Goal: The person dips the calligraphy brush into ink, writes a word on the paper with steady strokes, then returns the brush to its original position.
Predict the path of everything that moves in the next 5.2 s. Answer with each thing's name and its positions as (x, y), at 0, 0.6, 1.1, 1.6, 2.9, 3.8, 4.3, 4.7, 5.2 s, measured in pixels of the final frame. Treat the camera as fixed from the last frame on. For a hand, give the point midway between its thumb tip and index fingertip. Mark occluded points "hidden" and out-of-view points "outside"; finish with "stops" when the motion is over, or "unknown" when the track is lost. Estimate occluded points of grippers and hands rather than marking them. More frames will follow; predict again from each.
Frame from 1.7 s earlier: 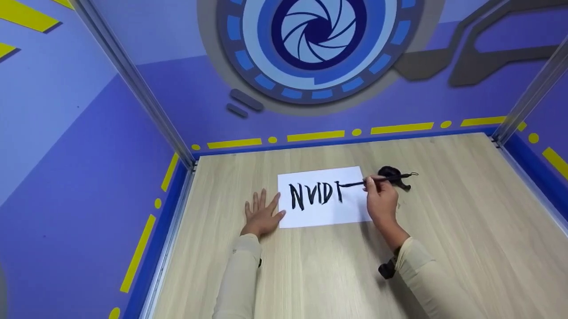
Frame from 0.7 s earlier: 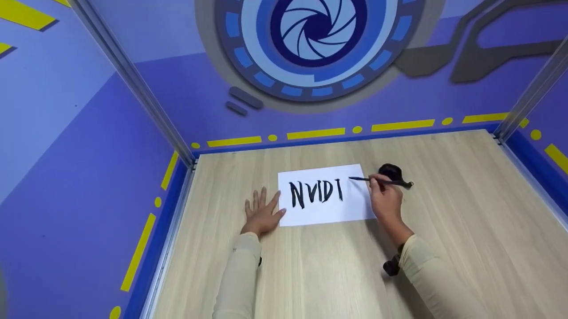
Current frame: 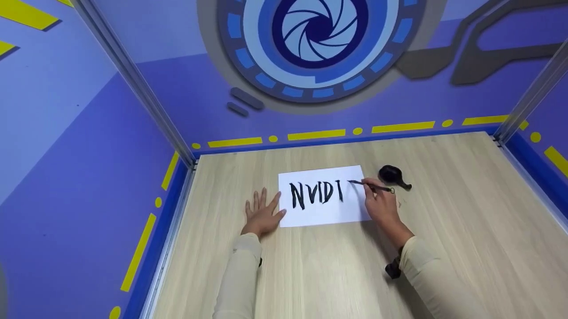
black calligraphy brush: (373, 186) (373, 188) (371, 187) (383, 179) (384, 180) (377, 179) stops
right hand: (366, 187) (366, 189) (367, 189) (375, 183) (376, 179) (370, 185) (378, 187) (378, 184) (373, 181)

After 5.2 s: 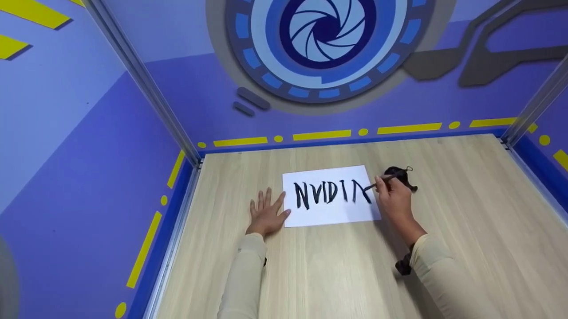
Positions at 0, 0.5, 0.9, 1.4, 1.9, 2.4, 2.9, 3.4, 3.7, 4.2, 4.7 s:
black calligraphy brush: (385, 180) (388, 180) (390, 184) (391, 186) (390, 187) (389, 189) (388, 191) (387, 195) (385, 197) (394, 190) (390, 194)
right hand: (379, 183) (378, 181) (382, 185) (380, 187) (381, 188) (379, 189) (379, 192) (378, 195) (375, 196) (385, 188) (380, 194)

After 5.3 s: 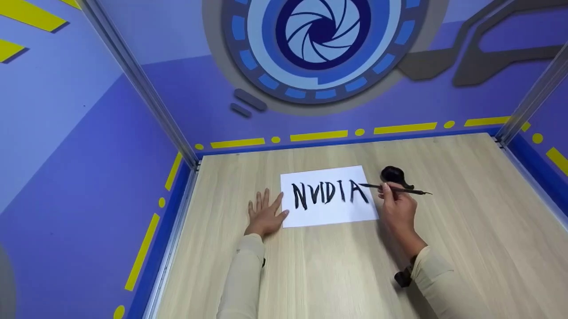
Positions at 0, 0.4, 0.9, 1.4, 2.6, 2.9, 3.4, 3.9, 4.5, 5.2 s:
black calligraphy brush: (394, 189) (394, 188) (395, 188) (400, 184) (429, 191) (430, 194) (430, 195) (431, 192) (432, 188) (421, 181)
right hand: (384, 188) (386, 188) (386, 188) (392, 186) (429, 188) (429, 191) (430, 192) (432, 189) (432, 186) (422, 179)

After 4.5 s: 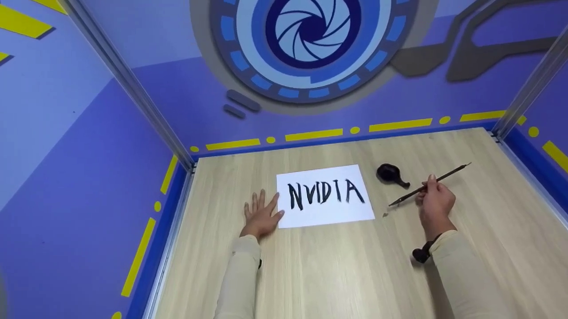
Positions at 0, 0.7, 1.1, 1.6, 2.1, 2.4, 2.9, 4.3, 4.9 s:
black calligraphy brush: (428, 185) (417, 178) (413, 174) (410, 173) (409, 173) stops
right hand: (427, 183) (418, 176) (414, 172) (413, 172) (412, 172) (411, 173) (410, 173) stops

